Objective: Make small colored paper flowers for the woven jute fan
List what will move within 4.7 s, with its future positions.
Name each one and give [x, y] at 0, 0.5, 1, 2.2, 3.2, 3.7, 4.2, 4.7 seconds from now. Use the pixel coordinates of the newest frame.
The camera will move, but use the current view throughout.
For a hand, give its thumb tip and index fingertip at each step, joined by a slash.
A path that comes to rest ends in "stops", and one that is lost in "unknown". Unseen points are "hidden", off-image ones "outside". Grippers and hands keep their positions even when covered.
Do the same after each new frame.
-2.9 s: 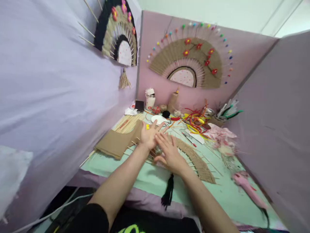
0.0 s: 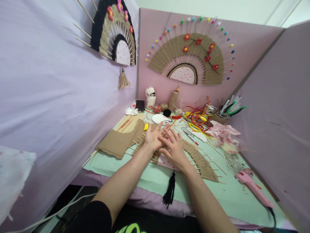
left hand: [151, 122]/[164, 121] [154, 123]/[169, 123] [151, 122]/[167, 122] [157, 121]/[173, 125] stops
right hand: [158, 148]/[157, 136] [157, 147]/[159, 133] [159, 148]/[160, 134] [170, 138]/[166, 136] [206, 152]/[202, 151] [202, 151]/[199, 151] stops

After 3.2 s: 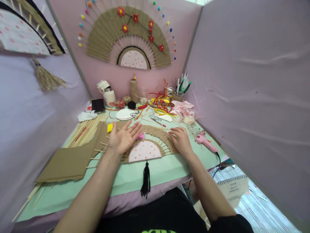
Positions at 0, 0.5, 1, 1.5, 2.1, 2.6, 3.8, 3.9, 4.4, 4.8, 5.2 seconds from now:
left hand: [114, 120]/[132, 120] [114, 120]/[132, 119] [114, 120]/[132, 119] [114, 121]/[132, 119] [115, 120]/[132, 119] [115, 120]/[132, 119] [115, 120]/[132, 119] [115, 121]/[132, 119] [115, 121]/[132, 119] [134, 126]/[130, 122] [141, 137]/[142, 131]
right hand: [170, 133]/[168, 133] [168, 133]/[166, 134] [168, 134]/[166, 135] [168, 134]/[167, 134] [170, 137]/[168, 136] [168, 134]/[169, 138] [169, 135]/[168, 136] [169, 134]/[168, 136] [171, 133]/[169, 132] [155, 128]/[152, 127] [150, 130]/[148, 130]

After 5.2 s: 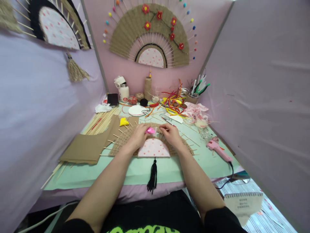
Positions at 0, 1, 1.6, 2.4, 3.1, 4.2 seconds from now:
small pink clay ball: hidden hidden hidden [162, 130] [151, 128] hidden
left hand: [151, 134]/[153, 128] [149, 131]/[154, 126] [151, 133]/[154, 128] [148, 134]/[148, 127] [154, 128]/[154, 127] [147, 122]/[145, 126]
right hand: [161, 128]/[158, 128] [156, 133]/[154, 131] [154, 133]/[153, 132] [160, 128]/[162, 130] [155, 132]/[155, 124] [161, 126]/[162, 128]

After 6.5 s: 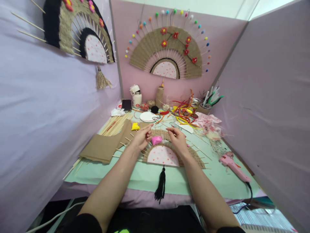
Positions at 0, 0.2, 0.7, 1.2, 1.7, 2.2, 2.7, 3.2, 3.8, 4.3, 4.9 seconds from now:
pink clay lump in plastic wrap: [157, 140] [157, 140] [157, 140] [157, 140] [157, 140] [157, 140] [157, 140] [160, 138] [161, 134] [160, 135] [159, 140]
left hand: [153, 126]/[155, 123] [149, 125]/[154, 123] [151, 126]/[158, 127] [160, 133]/[159, 132] [163, 135]/[159, 133] [159, 131]/[160, 129] [156, 133]/[159, 131] [162, 140]/[162, 135] [162, 136]/[163, 130] [161, 138]/[162, 132] [150, 126]/[153, 120]
right hand: [169, 130]/[166, 129] [166, 132]/[163, 130] [160, 134]/[157, 131] [161, 135]/[159, 134] [161, 137]/[160, 137] [171, 130]/[172, 131] [168, 136]/[168, 137] [167, 136]/[166, 137] [167, 134]/[165, 135] [167, 135]/[163, 135] [170, 132]/[166, 131]

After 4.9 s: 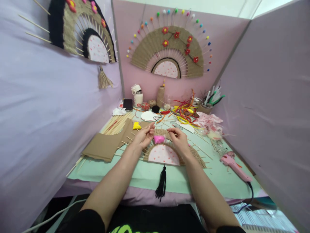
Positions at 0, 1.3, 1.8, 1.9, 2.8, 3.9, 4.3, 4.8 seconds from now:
small pink clay ball: hidden [147, 135] hidden hidden hidden [159, 137] [163, 135] [165, 137]
left hand: [151, 126]/[153, 120] [137, 122]/[152, 120] [136, 122]/[151, 120] [136, 121]/[150, 119] [142, 122]/[158, 122] [151, 122]/[161, 126] [165, 133]/[162, 134] [166, 137]/[164, 136]
right hand: [170, 132]/[167, 131] [144, 148]/[145, 132] [141, 153]/[142, 135] [142, 151]/[143, 134] [146, 148]/[147, 132] [160, 136]/[159, 136] [164, 134]/[163, 135] [164, 138]/[165, 138]

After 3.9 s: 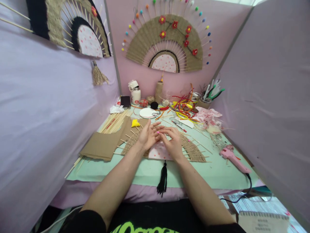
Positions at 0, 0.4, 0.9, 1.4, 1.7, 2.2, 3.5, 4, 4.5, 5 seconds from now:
small pink clay ball: [159, 133] [163, 131] [165, 133] [162, 127] [157, 126] hidden hidden hidden [153, 134] hidden
left hand: [151, 119]/[160, 123] [165, 130]/[162, 130] [166, 133]/[163, 133] [161, 129]/[162, 126] [158, 126]/[157, 126] [165, 138]/[161, 128] [165, 137]/[166, 132] [161, 125]/[160, 121] [149, 122]/[158, 121] [142, 116]/[157, 118]
right hand: [160, 132]/[158, 133] [164, 131]/[163, 131] [164, 134]/[165, 134] [174, 128]/[175, 129] [171, 131]/[170, 131] [169, 133]/[167, 134] [167, 133]/[164, 133] [173, 131]/[170, 129] [166, 133]/[162, 128] [154, 141]/[151, 132]

